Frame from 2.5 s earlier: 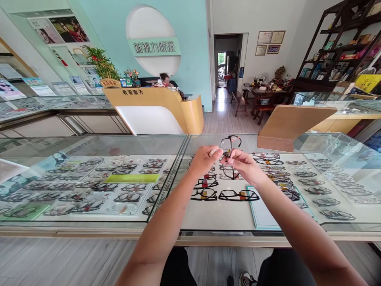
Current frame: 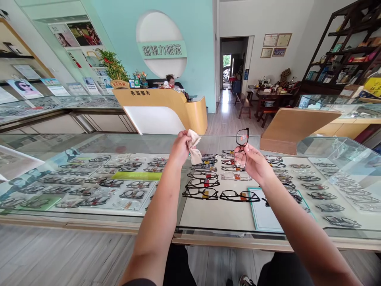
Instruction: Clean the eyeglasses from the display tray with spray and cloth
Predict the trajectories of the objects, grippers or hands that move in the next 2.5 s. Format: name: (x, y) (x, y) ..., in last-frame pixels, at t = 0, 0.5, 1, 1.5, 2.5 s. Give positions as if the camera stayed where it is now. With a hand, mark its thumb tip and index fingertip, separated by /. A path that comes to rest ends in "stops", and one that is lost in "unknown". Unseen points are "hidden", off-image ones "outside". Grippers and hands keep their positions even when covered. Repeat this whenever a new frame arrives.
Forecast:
beige cleaning cloth: (194, 146) (224, 156) (228, 161) (230, 167) (232, 166)
left hand: (193, 136)/(189, 135) (225, 145)/(221, 147) (229, 148)/(226, 151) (234, 153)/(231, 153) (239, 160)/(238, 163)

